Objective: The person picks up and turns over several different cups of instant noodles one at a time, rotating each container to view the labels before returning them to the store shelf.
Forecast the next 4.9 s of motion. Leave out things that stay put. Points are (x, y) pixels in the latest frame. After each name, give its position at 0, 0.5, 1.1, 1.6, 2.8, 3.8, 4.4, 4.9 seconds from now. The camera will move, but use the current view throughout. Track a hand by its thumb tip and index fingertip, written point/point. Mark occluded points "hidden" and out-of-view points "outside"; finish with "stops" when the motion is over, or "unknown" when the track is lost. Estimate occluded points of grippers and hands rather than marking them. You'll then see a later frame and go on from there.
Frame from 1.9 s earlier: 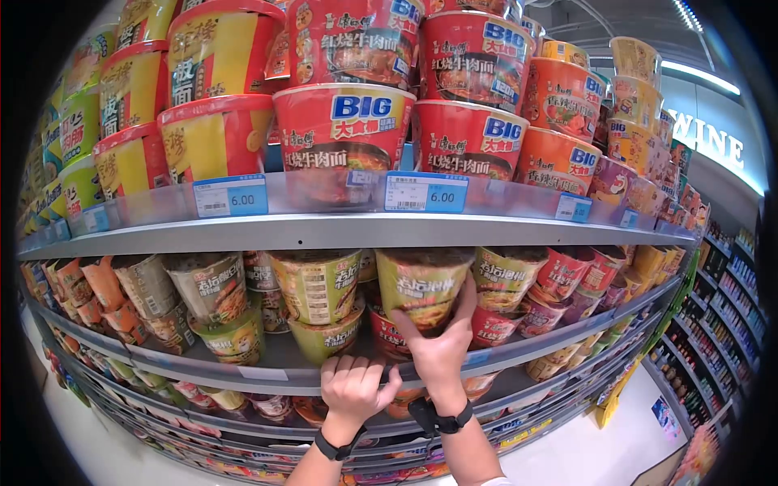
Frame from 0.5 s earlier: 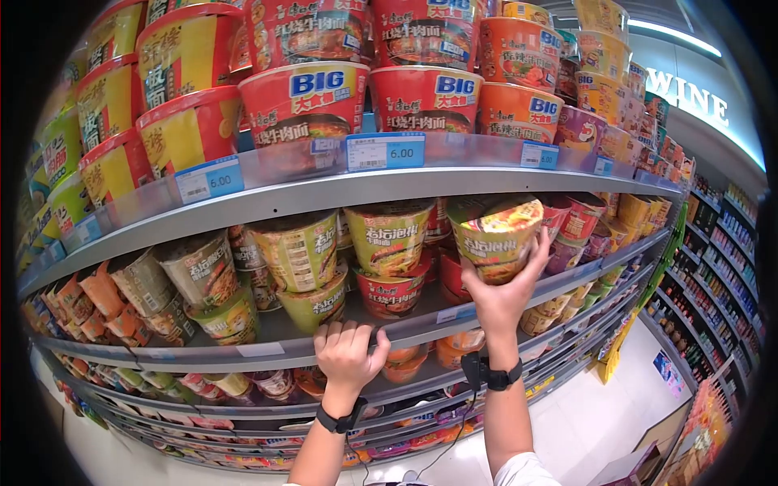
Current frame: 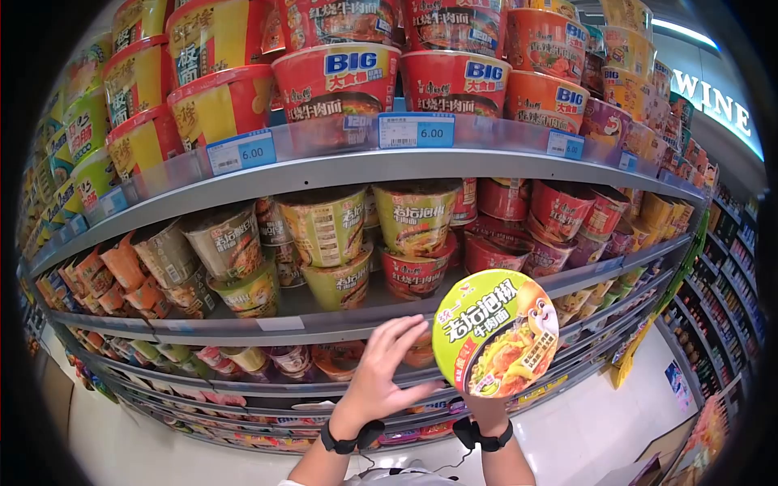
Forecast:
green pickled-pepper noodle cup: (494, 334) (398, 389) (337, 429) (437, 417) (431, 421) (440, 412) (446, 394) (523, 366)
left hand: (437, 382)/(425, 326) (409, 441)/(400, 389) (353, 479)/(339, 422) (424, 452)/(416, 389) (400, 400)/(401, 387) (438, 431)/(410, 378) (428, 411)/(408, 349) (478, 398)/(463, 345)
right hand: (448, 382)/(478, 338) (426, 439)/(435, 408) (507, 447)/(512, 439) (440, 459)/(471, 390) (472, 413)/(460, 391) (467, 414)/(477, 385) (458, 439)/(490, 389) (488, 416)/(502, 376)

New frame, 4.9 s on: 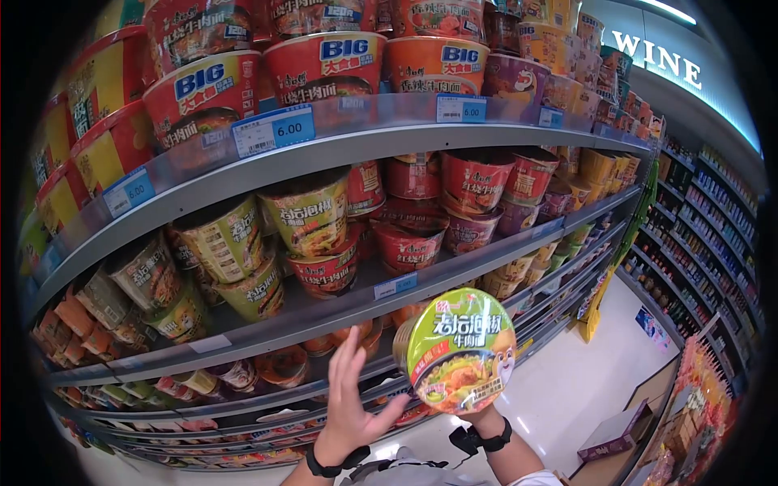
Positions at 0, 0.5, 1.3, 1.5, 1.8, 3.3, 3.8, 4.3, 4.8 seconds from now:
green pickled-pepper noodle cup: (457, 351) (433, 208) (408, 194) stops
red braised-beef noodle cup: (475, 182) (475, 182) (475, 182) (475, 182) (481, 182) (525, 330) (572, 304) (598, 315) (603, 317)
left hand: (405, 395)/(366, 346) (332, 332)/(307, 311) (330, 321)/(307, 310) (330, 321)/(307, 312) (327, 323)/(301, 310) (516, 363)/(489, 313) (585, 318)/(551, 292) (602, 318)/(582, 297) (609, 330)/(592, 300)
right hand: (430, 408)/(435, 364) (403, 254)/(450, 209) (437, 226)/(456, 200) (467, 200)/(508, 177) (456, 189)/(518, 160) (544, 367)/(549, 310) (591, 327)/(591, 300) (620, 318)/(605, 309) (609, 342)/(610, 310)

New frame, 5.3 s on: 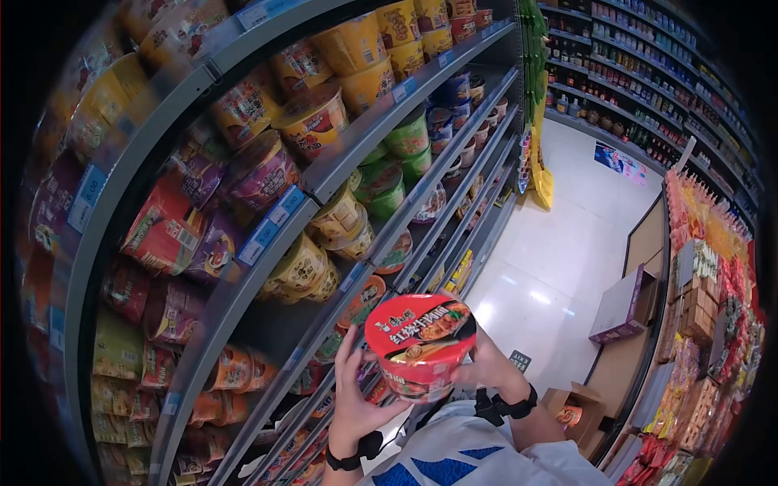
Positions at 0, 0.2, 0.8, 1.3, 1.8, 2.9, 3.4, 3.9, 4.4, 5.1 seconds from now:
red braised-beef noodle cup: (421, 345) (417, 360) (448, 342) (381, 342) (328, 333) (399, 331) (260, 364) (129, 327) (130, 297) (132, 297)
left hand: (414, 397)/(362, 344) (422, 403)/(361, 332) (450, 386)/(403, 307) (353, 330)/(391, 292) (289, 376)/(298, 313) (414, 386)/(370, 338) (292, 364)/(256, 350) (152, 332)/(117, 356) (141, 319)/(116, 329) (205, 310)/(196, 307)
right hand: (444, 385)/(446, 297) (462, 352)/(439, 312) (479, 323)/(478, 291) (429, 400)/(415, 357) (374, 381)/(375, 320) (400, 368)/(446, 308) (373, 415)/(350, 399) (397, 396)/(383, 382) (408, 370)/(399, 356) (205, 287)/(188, 216)

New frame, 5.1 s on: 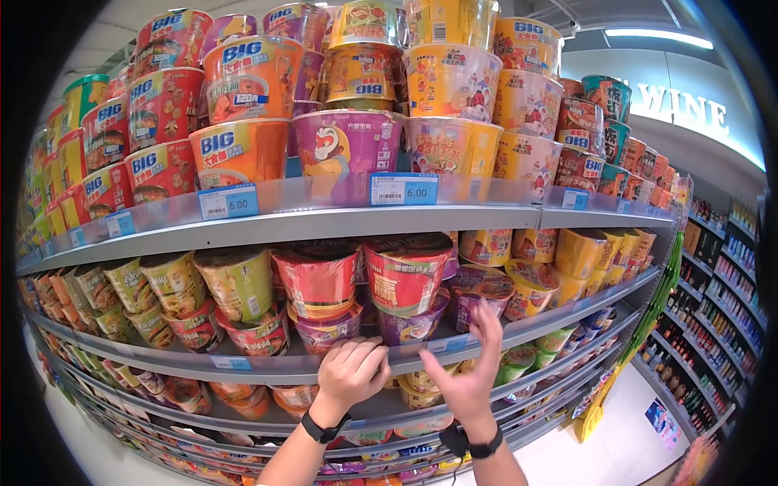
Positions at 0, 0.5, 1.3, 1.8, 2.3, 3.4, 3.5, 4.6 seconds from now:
red braised-beef noodle cup with green promo banner: (406, 275) (409, 271) (472, 448) outside outside (562, 429) (552, 422) (560, 383)
left hand: (381, 355)/(383, 350) (380, 361)/(382, 353) outside/(431, 418) outside/(457, 452) outside/(518, 475) (571, 425)/(568, 398) (555, 397)/(552, 399) (559, 362)/(558, 361)
right hand: (428, 353)/(481, 308) (377, 298)/(462, 254) outside/(514, 462) outside/(499, 480) outside (585, 428)/(563, 439) (576, 422)/(558, 449) (577, 392)/(564, 396)

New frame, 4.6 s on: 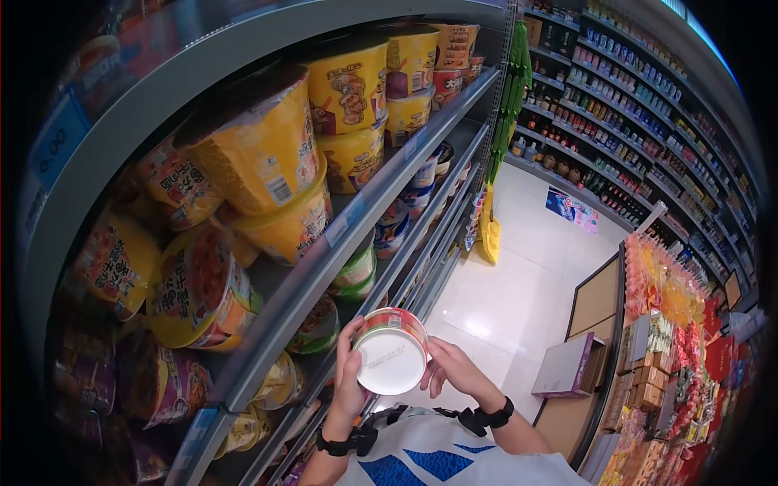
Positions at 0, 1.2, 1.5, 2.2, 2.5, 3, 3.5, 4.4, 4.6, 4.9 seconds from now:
red braised-beef noodle cup with green promo banner: (390, 351) (242, 475) outside (98, 460) stops
yellow tomato-egg noodle cup: (202, 289) (202, 289) (202, 289) (202, 289) (202, 289) (202, 289) (200, 295) (290, 323) (318, 383) (310, 366)
left hand: (356, 353)/(367, 321) (265, 461)/outside unknown
right hand: (429, 346)/(414, 345) (365, 469)/(330, 456) (351, 459)/(320, 450) (333, 456)/(306, 442) (333, 458)/(308, 440) (355, 423)/(329, 391) (251, 348)/(224, 254) (354, 353)/(327, 282) (429, 412)/(403, 364) (353, 405)/(303, 333)

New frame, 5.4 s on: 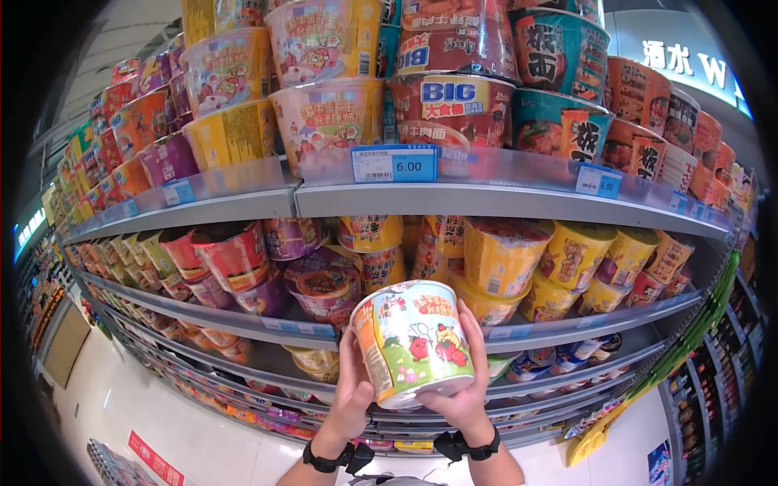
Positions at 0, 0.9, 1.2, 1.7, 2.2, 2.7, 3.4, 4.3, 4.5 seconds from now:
yellow tomato-egg noodle cup: (411, 344) (391, 323) (433, 336) (407, 366) (374, 347) (418, 331) (401, 272) stops
left hand: (363, 384)/(354, 322) (388, 372)/(344, 330) (401, 381)/(381, 344) (379, 426)/(390, 361) (364, 397)/(355, 346) (412, 389)/(360, 331) (390, 321)/(383, 301) stops
right hand: (410, 394)/(462, 313) (426, 383)/(470, 312) (459, 394)/(477, 310) (411, 424)/(451, 406) (384, 421)/(413, 378) (405, 365)/(458, 314) (401, 337)/(414, 311) (402, 335)/(396, 319) (404, 338)/(400, 320)

